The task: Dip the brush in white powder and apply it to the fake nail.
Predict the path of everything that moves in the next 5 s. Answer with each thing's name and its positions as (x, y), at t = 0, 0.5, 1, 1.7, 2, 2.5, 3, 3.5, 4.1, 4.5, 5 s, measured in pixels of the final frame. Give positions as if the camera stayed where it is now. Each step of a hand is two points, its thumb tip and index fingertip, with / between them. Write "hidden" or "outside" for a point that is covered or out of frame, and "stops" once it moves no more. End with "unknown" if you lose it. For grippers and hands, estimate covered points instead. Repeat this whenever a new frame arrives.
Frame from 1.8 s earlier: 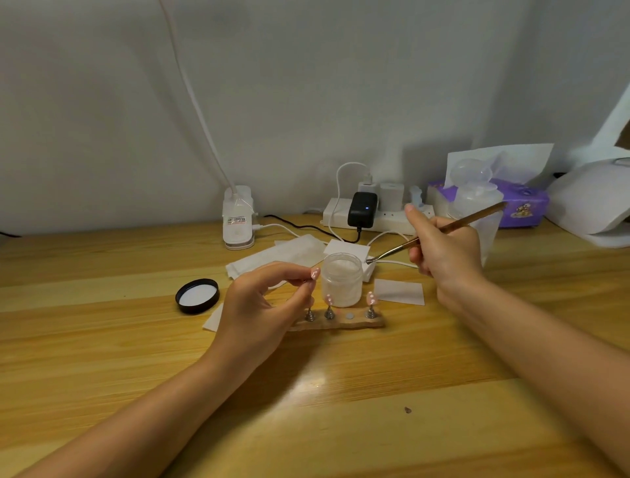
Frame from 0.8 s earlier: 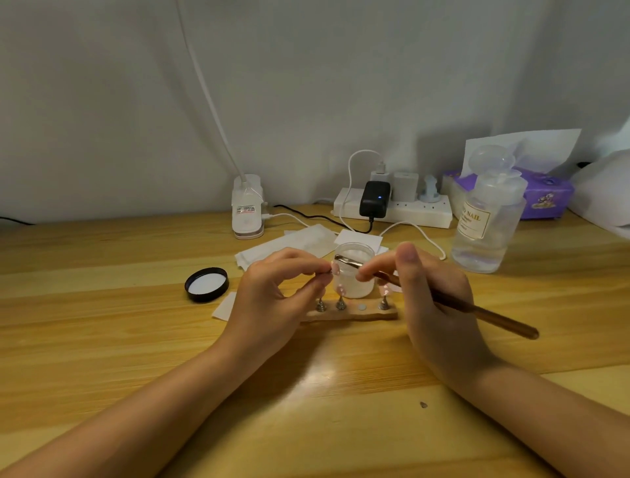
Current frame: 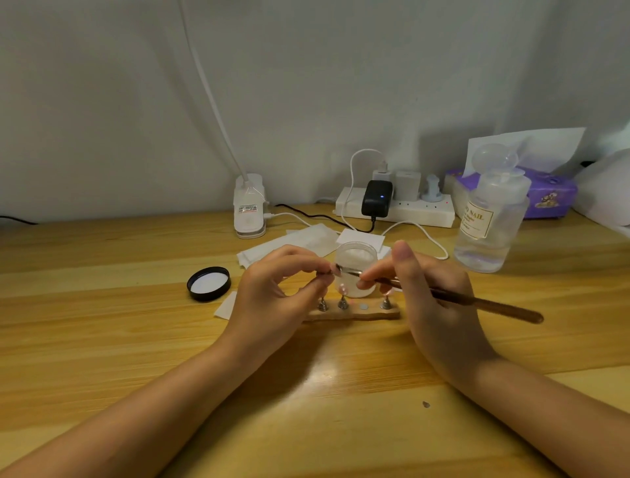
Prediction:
brown-handled nail brush: (440, 294) (445, 291) (435, 301) (431, 302) (444, 296) (433, 296) (433, 307) (437, 309) (444, 291) (440, 296) (449, 296)
right hand: (395, 246)/(361, 279) (391, 248)/(363, 266) (385, 255)/(354, 280) (388, 255)/(355, 280) (402, 250)/(363, 275) (388, 250)/(355, 275) (379, 259)/(348, 292) (386, 258)/(352, 297) (403, 245)/(367, 263) (393, 254)/(355, 282) (403, 248)/(364, 282)

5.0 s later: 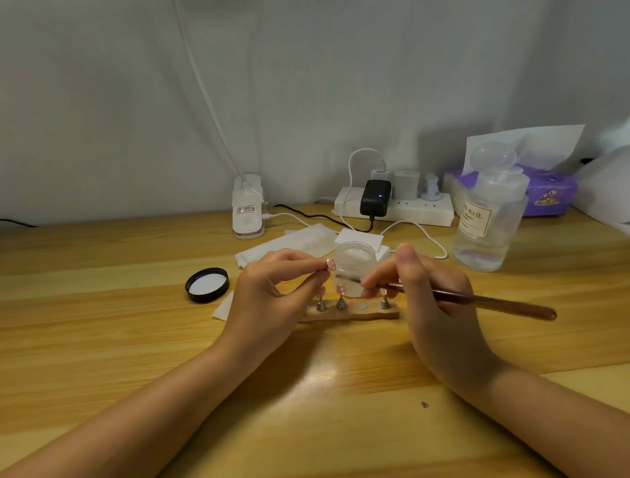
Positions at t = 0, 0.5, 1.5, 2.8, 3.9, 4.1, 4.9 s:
brown-handled nail brush: (446, 296) (427, 300) (443, 299) (435, 292) (397, 298) (412, 294) (407, 303)
pink fake nail on metal holder: (331, 264) (333, 266) (334, 267) (329, 267) (346, 276) (360, 280) (360, 299)
left hand: (327, 274)/(336, 256) (330, 278)/(338, 257) (332, 278)/(341, 261) (332, 279)/(336, 258) (347, 291)/(352, 257) (355, 307)/(354, 267) (351, 319)/(339, 284)
right hand: (400, 248)/(361, 282) (381, 252)/(351, 275) (401, 245)/(361, 279) (394, 250)/(356, 272) (340, 285)/(353, 263) (347, 282)/(363, 260) (353, 309)/(359, 281)

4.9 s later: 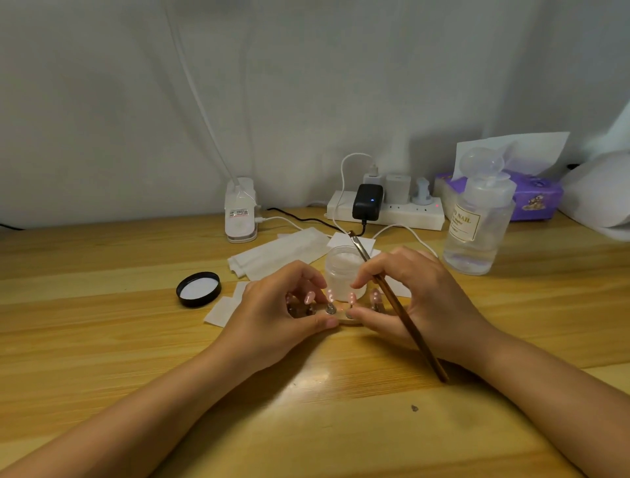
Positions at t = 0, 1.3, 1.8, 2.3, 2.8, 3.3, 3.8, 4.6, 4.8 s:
brown-handled nail brush: (398, 306) (394, 303) (435, 280) (384, 218) (373, 218) (430, 212) (433, 219) (436, 299) (432, 297)
pink fake nail on metal holder: (376, 301) (348, 283) (328, 281) (320, 272) (315, 268) (322, 270) (323, 271) stops
left hand: (343, 323)/(331, 288) (348, 308)/(340, 289) (341, 292)/(337, 273) (327, 283)/(333, 261) (324, 277)/(333, 267) (324, 281)/(334, 262) stops
right hand: (345, 314)/(351, 285) (330, 291)/(348, 266) (387, 231)/(357, 234) (331, 220)/(359, 236) (328, 216)/(352, 237) (404, 182)/(409, 213) (411, 186)/(410, 216) (394, 250)/(358, 287) (395, 250)/(357, 275)

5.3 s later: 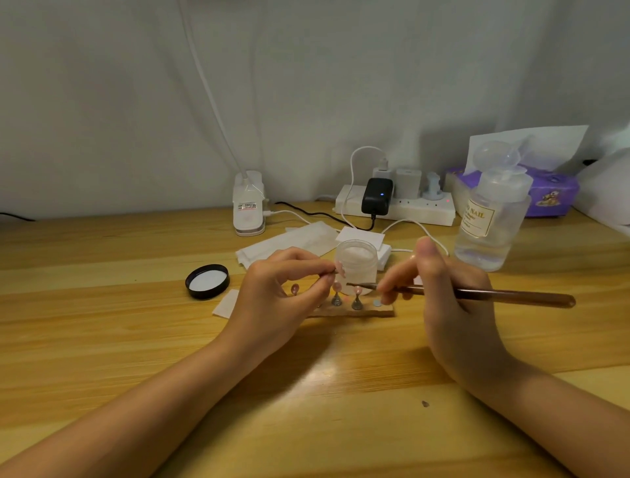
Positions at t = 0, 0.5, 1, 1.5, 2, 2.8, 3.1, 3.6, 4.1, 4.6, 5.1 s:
brown-handled nail brush: (461, 294) (439, 294) (456, 303) (436, 297) (454, 299) (437, 304) (435, 298) (445, 309) (428, 304) (445, 308) (434, 308)
left hand: (333, 277)/(348, 258) (334, 279)/(345, 258) (335, 277)/(344, 260) (337, 276)/(347, 258) (332, 275)/(338, 248) (332, 276)/(338, 260) stops
right hand: (422, 243)/(378, 284) (407, 248)/(364, 273) (418, 248)/(369, 286) (404, 249)/(361, 277) (417, 247)/(368, 279) (394, 252)/(361, 281) (398, 250)/(363, 276) (402, 256)/(364, 295) (388, 253)/(355, 283) (403, 252)/(365, 285) (390, 257)/(358, 293)

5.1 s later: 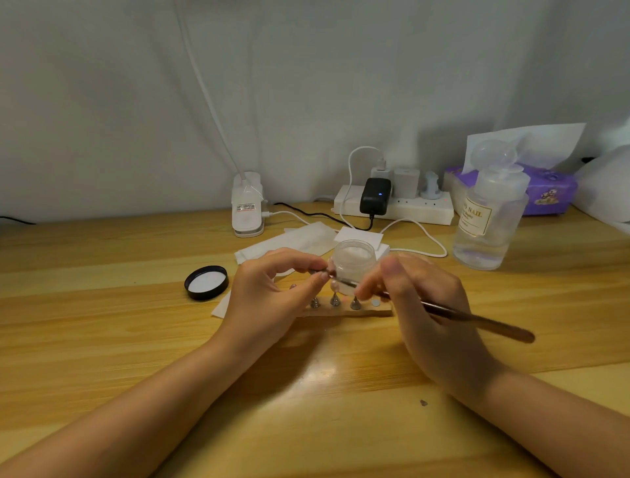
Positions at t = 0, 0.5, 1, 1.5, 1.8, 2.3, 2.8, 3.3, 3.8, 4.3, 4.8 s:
brown-handled nail brush: (431, 307) (427, 305) (439, 308) (422, 301) (418, 299) (443, 302) (426, 304) (420, 303) (436, 308) (439, 304) (424, 299)
right hand: (386, 256)/(356, 293) (384, 255)/(355, 281) (393, 257)/(360, 299) (383, 255)/(350, 281) (382, 253)/(350, 277) (405, 249)/(366, 284) (385, 256)/(353, 291) (383, 255)/(351, 281) (392, 254)/(358, 288) (396, 254)/(358, 293) (388, 253)/(352, 278)

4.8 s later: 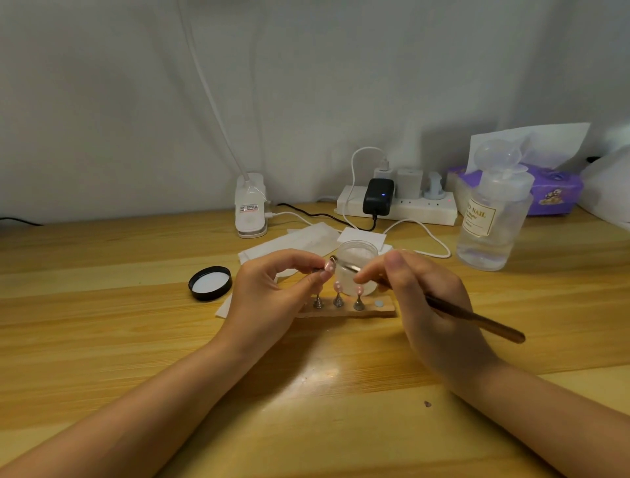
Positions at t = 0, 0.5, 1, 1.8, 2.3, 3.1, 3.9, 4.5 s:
brown-handled nail brush: (428, 300) (437, 308) (426, 303) (428, 304) (437, 311) (446, 297) (434, 300) (435, 301)
right hand: (392, 254)/(355, 279) (393, 258)/(355, 291) (387, 257)/(352, 284) (389, 255)/(354, 282) (389, 260)/(355, 297) (406, 250)/(363, 289) (400, 252)/(359, 279) (401, 249)/(360, 277)

